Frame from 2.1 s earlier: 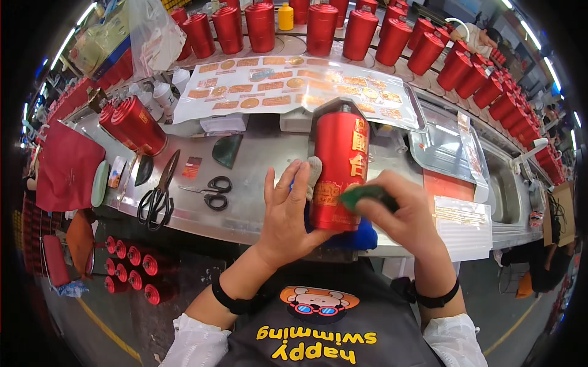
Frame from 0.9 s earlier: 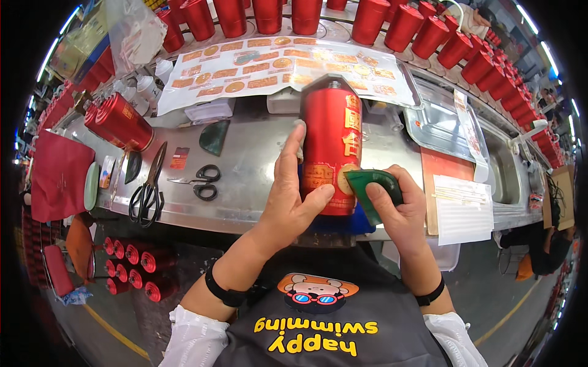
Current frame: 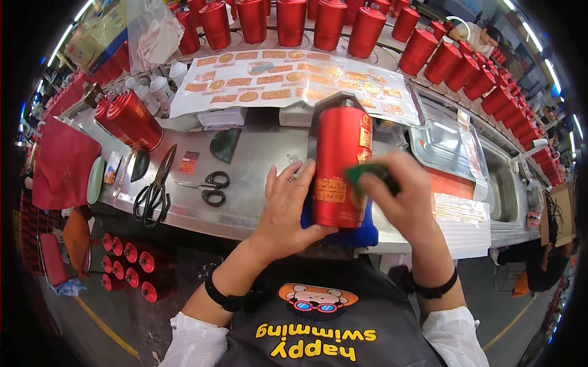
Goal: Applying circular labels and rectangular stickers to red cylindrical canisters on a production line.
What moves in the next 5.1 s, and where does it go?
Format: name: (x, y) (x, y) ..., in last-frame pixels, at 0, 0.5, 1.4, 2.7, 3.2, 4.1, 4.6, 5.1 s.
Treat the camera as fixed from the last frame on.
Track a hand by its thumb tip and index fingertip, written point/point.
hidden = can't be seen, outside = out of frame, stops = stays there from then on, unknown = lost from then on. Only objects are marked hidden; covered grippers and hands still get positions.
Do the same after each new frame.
red cylindrical canister with gold lettering: (342, 165) (343, 164) (342, 166) (351, 171) (355, 178) (345, 166) stops
dark green scraper: (371, 178) (361, 219) hidden hidden (423, 237) (401, 232) stops
thin gold sticker strip: hidden hidden hidden hidden (370, 243) (353, 223) stops
left hand: (331, 231)/(311, 164) (335, 225)/(313, 160) (332, 224)/(308, 167) (342, 230)/(327, 174) (355, 254)/(350, 196) (329, 216)/(311, 204) (328, 213)/(311, 197) (331, 216)/(311, 194)
right hand: (359, 196)/(360, 179) (358, 236)/(351, 218) (465, 218)/(460, 206) (453, 229)/(455, 229) (394, 257)/(398, 252) (378, 226)/(381, 227) (384, 226)/(387, 227) (384, 226)/(386, 227)

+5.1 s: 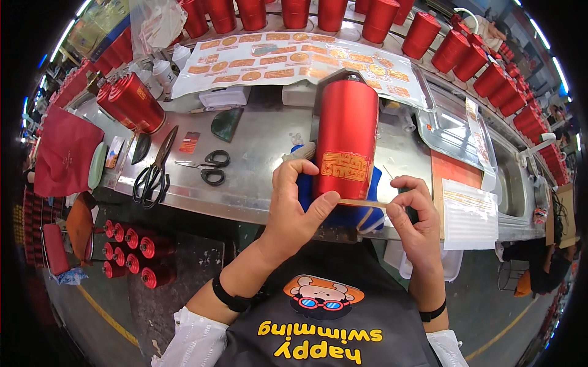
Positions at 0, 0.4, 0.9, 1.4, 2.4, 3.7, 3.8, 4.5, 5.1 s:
red cylindrical canister with gold lettering: (347, 141) (346, 139) (343, 137) (336, 132) stops
dark green scraper: (411, 214) (409, 211) (407, 210) (406, 206) (407, 196) (406, 191) (405, 190) (404, 196) (400, 197)
thin gold sticker strip: (361, 203) (361, 201) (359, 200) (362, 196) (357, 193) (355, 191) (357, 190) (354, 192) (352, 194)
left hand: (333, 195)/(313, 172) (333, 192)/(310, 169) (321, 213)/(322, 212) (324, 213)/(336, 210) (316, 207)/(331, 206) (316, 202)/(331, 203) (314, 202)/(329, 202) (313, 199)/(323, 203) (313, 201)/(325, 204)
right hand: (389, 208)/(391, 209) (386, 206)/(390, 206) (386, 206)/(389, 207) (386, 203)/(388, 206) (389, 201)/(393, 205) (386, 194)/(390, 199) (387, 195)/(391, 200) (385, 200)/(389, 204) (383, 200)/(387, 205)

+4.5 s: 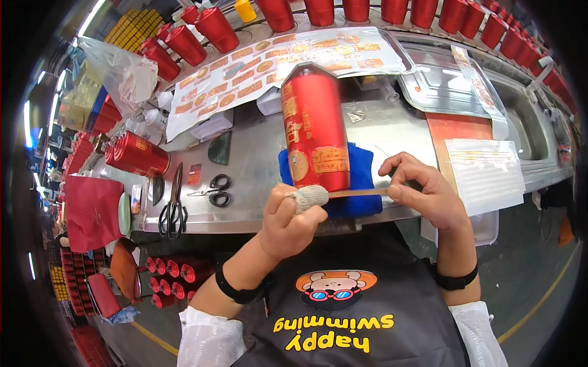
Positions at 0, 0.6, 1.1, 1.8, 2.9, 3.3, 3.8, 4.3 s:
red cylindrical canister with gold lettering: (315, 133) (317, 134) (319, 136) (321, 138) (324, 140) stops
dark green scraper: (411, 183) (408, 185) (408, 187) (408, 190) (402, 194) (399, 194) (395, 196) (392, 197)
thin gold sticker strip: (355, 193) (354, 195) (356, 196) (362, 199) (361, 203) (357, 203) stops
left hand: (317, 207)/(323, 213) (316, 210)/(325, 214) (320, 221)/(330, 221) (324, 225)/(336, 224) (329, 231)/(338, 228) (324, 231)/(334, 229) stops
right hand: (391, 193)/(397, 196) (389, 194)/(396, 197) (385, 194)/(393, 198) (384, 197)/(392, 200) (378, 202)/(385, 202) (374, 203)/(381, 203) (369, 203)/(377, 202) (366, 204)/(375, 201)

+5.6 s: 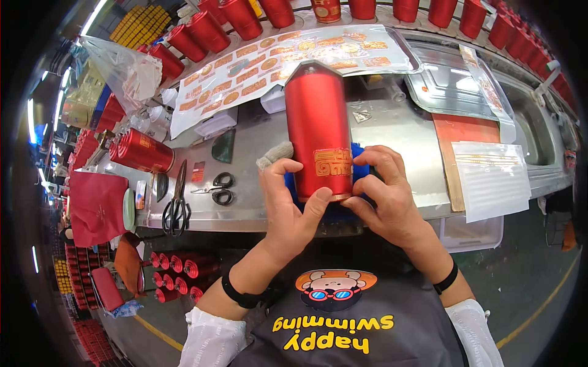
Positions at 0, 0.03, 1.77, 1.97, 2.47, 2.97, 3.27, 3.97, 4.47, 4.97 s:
dark green scraper: hidden hidden (371, 213) (371, 214) (374, 212) (373, 195) (376, 193) (374, 193) (373, 193) (385, 201)
thin gold sticker strip: (336, 197) (336, 198) (331, 198) (334, 198) (322, 199) (321, 199) (330, 198) (332, 199) stops
left hand: (327, 192)/(298, 165) (327, 191)/(297, 165) (321, 190)/(295, 161) (326, 190)/(296, 159) (332, 201)/(309, 163) (329, 200)/(308, 165) (318, 194)/(302, 161) (326, 195)/(300, 160) (313, 215)/(307, 205) (315, 213)/(324, 214)
right hand: (347, 203)/(364, 192) (348, 203)/(364, 192) (372, 202)/(363, 183) (373, 201)/(362, 185) (380, 203)/(369, 181) (368, 216)/(342, 198) (370, 214)/(347, 193) unknown

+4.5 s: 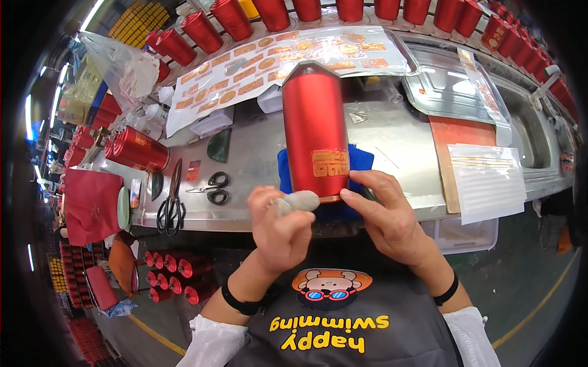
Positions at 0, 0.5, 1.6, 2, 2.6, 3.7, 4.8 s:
dark green scraper: (368, 194) (381, 202) (336, 211) (338, 209) (347, 209) (443, 163) hidden
thin gold sticker strip: (328, 199) (331, 198) (322, 198) (319, 198) (332, 196) (315, 203) (318, 215)
left hand: (308, 215)/(303, 205) (310, 213)/(320, 214) (313, 201)/(314, 156) (323, 196)/(303, 151) (326, 200)/(315, 156) (306, 203)/(276, 155) (310, 218)/(278, 165)
right hand: (368, 213)/(345, 193) (372, 206)/(366, 172) (353, 220)/(344, 212) (358, 220)/(347, 211) (366, 218)/(353, 209) (447, 178)/(447, 155) (469, 82)/(471, 86)

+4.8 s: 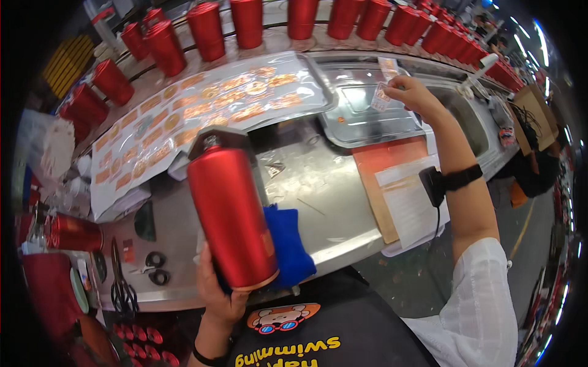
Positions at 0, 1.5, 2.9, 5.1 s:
rectangular gold-character sticker: (380, 97) (237, 197) (235, 196) (233, 195)
left hand: (249, 291)/(204, 242) (221, 199)/(196, 166) (230, 202)/(192, 163) (230, 205)/(195, 162)
right hand: (392, 94)/(395, 97) (250, 194)/(237, 171) (283, 226)/(272, 202) (274, 233)/(270, 219)

